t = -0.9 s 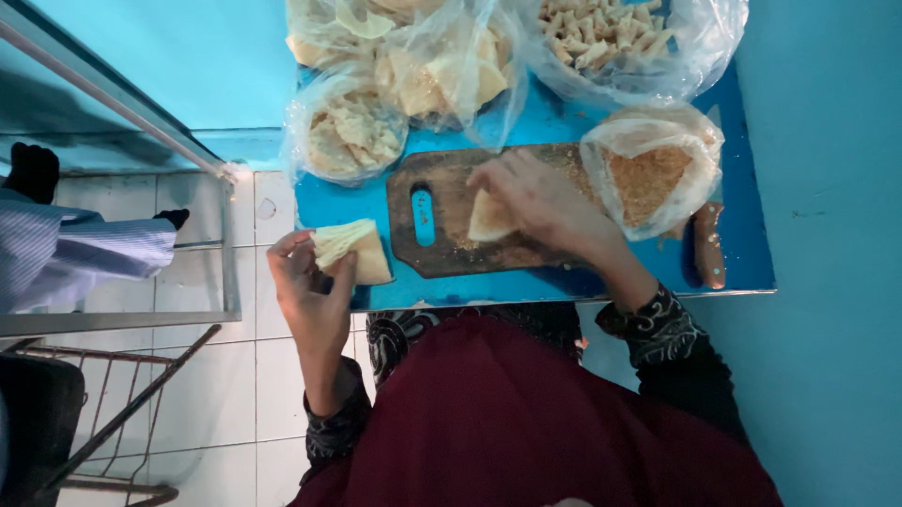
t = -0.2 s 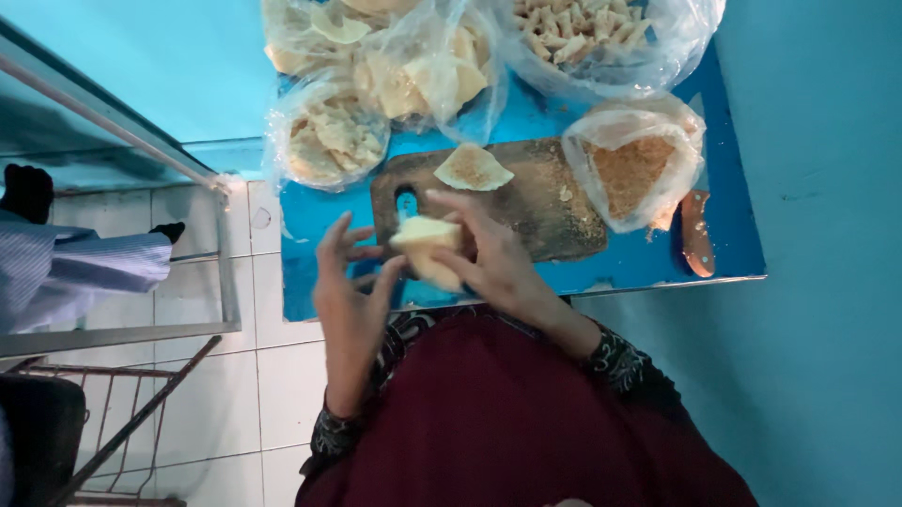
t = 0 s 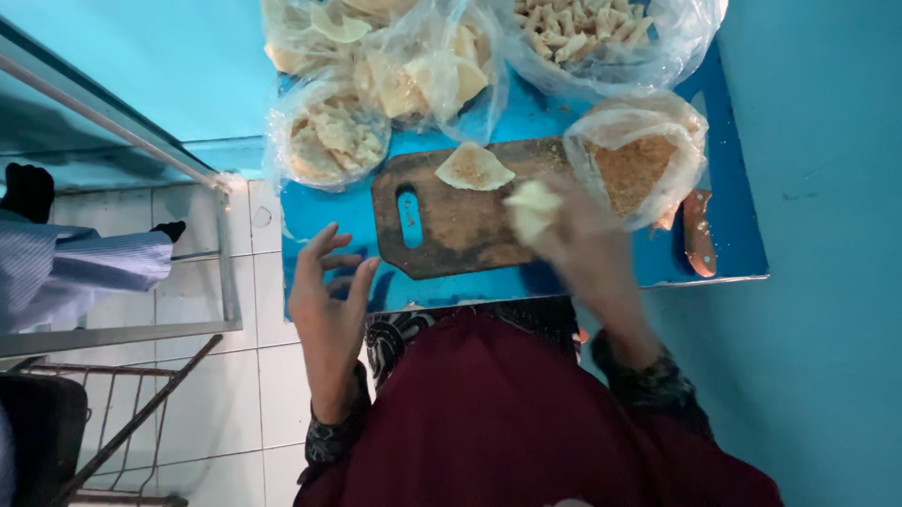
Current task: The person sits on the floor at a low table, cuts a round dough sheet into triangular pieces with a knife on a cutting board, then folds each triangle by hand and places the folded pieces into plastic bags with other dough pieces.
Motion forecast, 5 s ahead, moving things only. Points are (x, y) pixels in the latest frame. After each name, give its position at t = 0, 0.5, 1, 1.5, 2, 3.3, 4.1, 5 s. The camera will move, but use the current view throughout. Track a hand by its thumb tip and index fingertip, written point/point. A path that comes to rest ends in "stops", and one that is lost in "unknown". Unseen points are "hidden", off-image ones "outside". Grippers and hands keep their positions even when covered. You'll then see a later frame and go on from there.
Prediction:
stack of pale triangular dough sheets: (533, 211) (517, 216) (341, 259) (334, 255) stops
single dough triangle with brown filling: (474, 169) (474, 169) (474, 169) (492, 169) (455, 228) (478, 231) (467, 223) (472, 234)
left hand: (375, 260)/(333, 223) (362, 262)/(338, 240) (336, 258)/(300, 227) (340, 252)/(291, 228) (423, 259)/(406, 245) (464, 240)/(458, 223) (474, 259)/(463, 236) (470, 246)/(458, 240)
right hand: (536, 230)/(547, 178) (520, 218)/(523, 168) (434, 209)/(426, 150) (446, 191)/(425, 158) (496, 218)/(497, 184) (505, 231)/(518, 190) (479, 238)/(481, 195) (481, 243)/(486, 226)

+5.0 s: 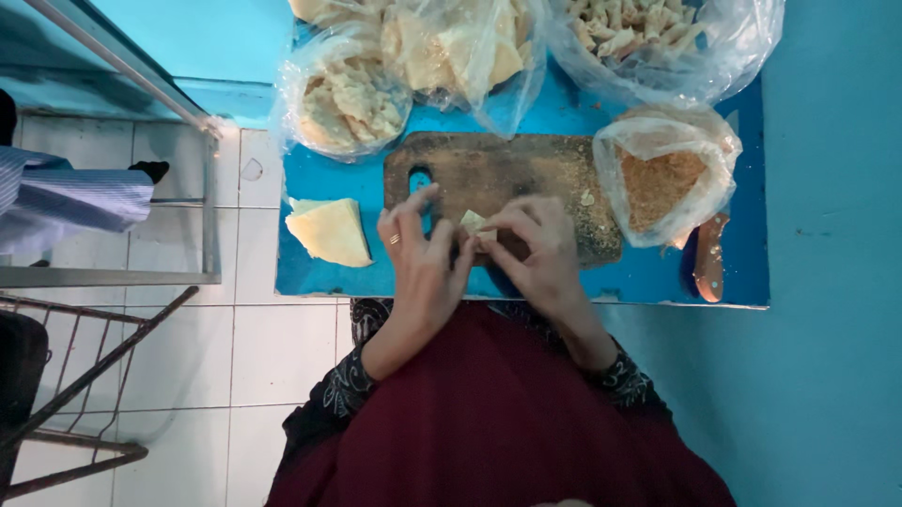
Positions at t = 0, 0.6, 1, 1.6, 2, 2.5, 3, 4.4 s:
right hand: (484, 240)/(492, 224) (487, 251)/(497, 244) (484, 239)/(489, 228) (476, 236)/(492, 231) (432, 131)/(398, 106) (439, 112)/(415, 115) (497, 216)/(477, 212) (504, 220)/(486, 201)

